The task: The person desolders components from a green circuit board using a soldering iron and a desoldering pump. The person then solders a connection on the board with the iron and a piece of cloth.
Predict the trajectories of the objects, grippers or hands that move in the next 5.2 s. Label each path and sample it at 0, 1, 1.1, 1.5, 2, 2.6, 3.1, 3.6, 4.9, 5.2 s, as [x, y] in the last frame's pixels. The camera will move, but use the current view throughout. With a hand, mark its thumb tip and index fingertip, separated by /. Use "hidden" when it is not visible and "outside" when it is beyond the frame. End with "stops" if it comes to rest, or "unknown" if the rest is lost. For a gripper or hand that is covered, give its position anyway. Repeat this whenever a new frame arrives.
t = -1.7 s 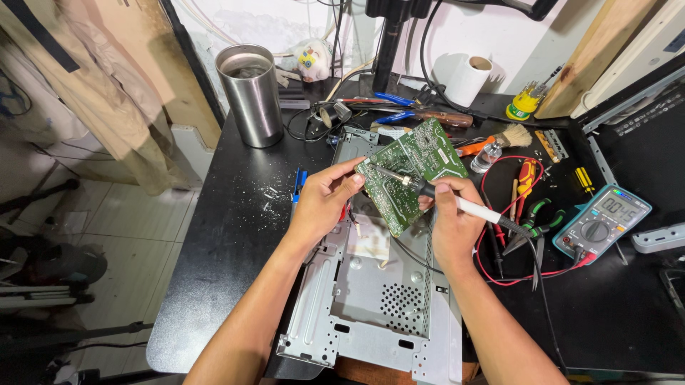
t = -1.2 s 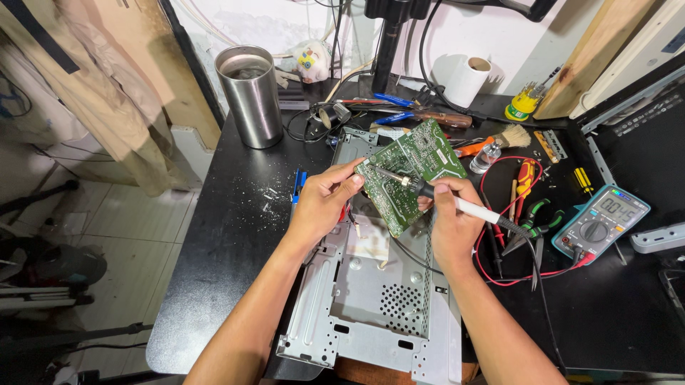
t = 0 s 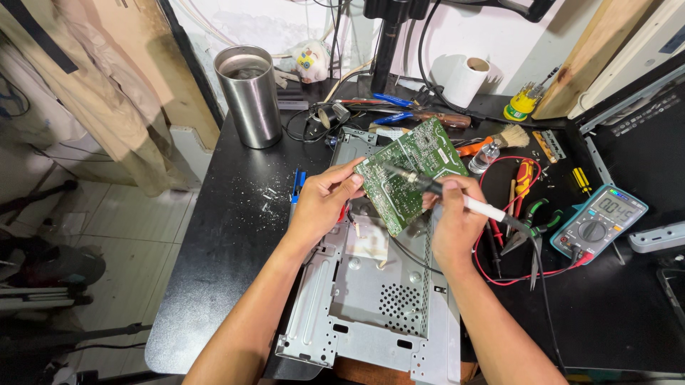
right hand: [448, 183]/[441, 185] [445, 183]/[440, 168] [447, 183]/[442, 168] [450, 183]/[439, 180] [451, 181]/[437, 185] [448, 180]/[432, 185] [449, 181]/[436, 187] [447, 182]/[434, 186] [447, 181]/[434, 186] [451, 183]/[438, 176]

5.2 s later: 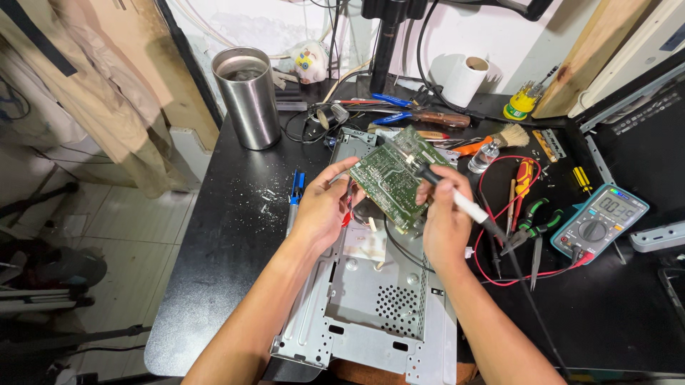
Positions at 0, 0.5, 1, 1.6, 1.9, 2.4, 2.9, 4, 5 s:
green circuit board: [401, 178] [403, 176] [407, 173] [400, 180] [403, 179] [404, 184] [408, 184] [416, 184] [415, 186]
white-handled soldering iron: [449, 190] [410, 206] [426, 201] [408, 204] [401, 201] [401, 204] [407, 203] [444, 197] [446, 199]
small electronic component: hidden [348, 179] [343, 164] [296, 161] [308, 177] hidden hidden hidden hidden
left hand: [345, 175]/[358, 163] [338, 172]/[346, 161] [336, 167]/[338, 156] [298, 168]/[295, 155] [308, 184]/[307, 167] [329, 176]/[325, 160] [360, 193]/[351, 186] [358, 196]/[357, 182] [359, 198]/[356, 183]
right hand: [449, 183]/[436, 176] [379, 214]/[395, 189] [397, 200]/[412, 186] [386, 213]/[392, 195] [382, 220]/[387, 198] [383, 222]/[387, 199] [383, 218]/[390, 197] [436, 193]/[432, 189] [437, 193]/[433, 188]

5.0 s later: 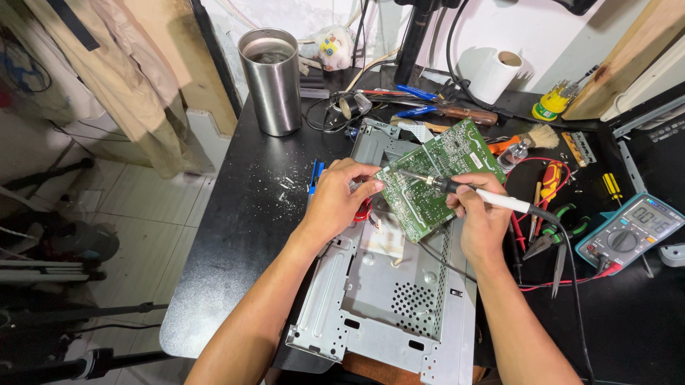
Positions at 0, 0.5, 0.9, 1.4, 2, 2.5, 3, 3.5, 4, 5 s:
white-handled soldering iron: [471, 192] [475, 193] [469, 192] [474, 191] [481, 192] [479, 193] [479, 192] [478, 195] [490, 195] [481, 195]
right hand: [461, 186]/[458, 181] [468, 186]/[464, 183] [462, 188]/[457, 183] [464, 187]/[459, 182] [474, 184]/[473, 179] [469, 181]/[467, 185] [468, 180]/[466, 187] [471, 182]/[470, 188] [480, 180]/[478, 189] [472, 184]/[472, 189]

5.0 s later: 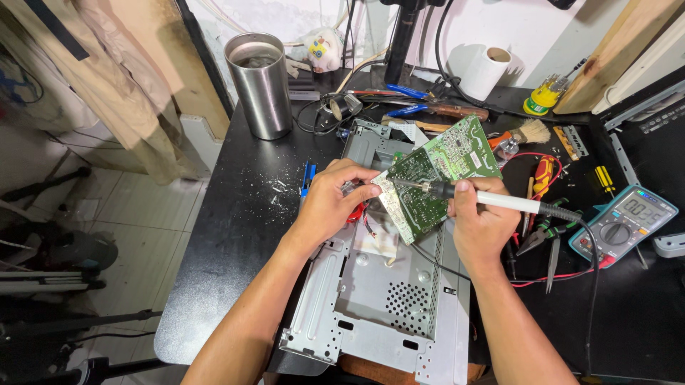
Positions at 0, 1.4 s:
white-handled soldering iron: [472, 195] [492, 196]
right hand: [462, 183]/[463, 188] [485, 181]/[483, 189]

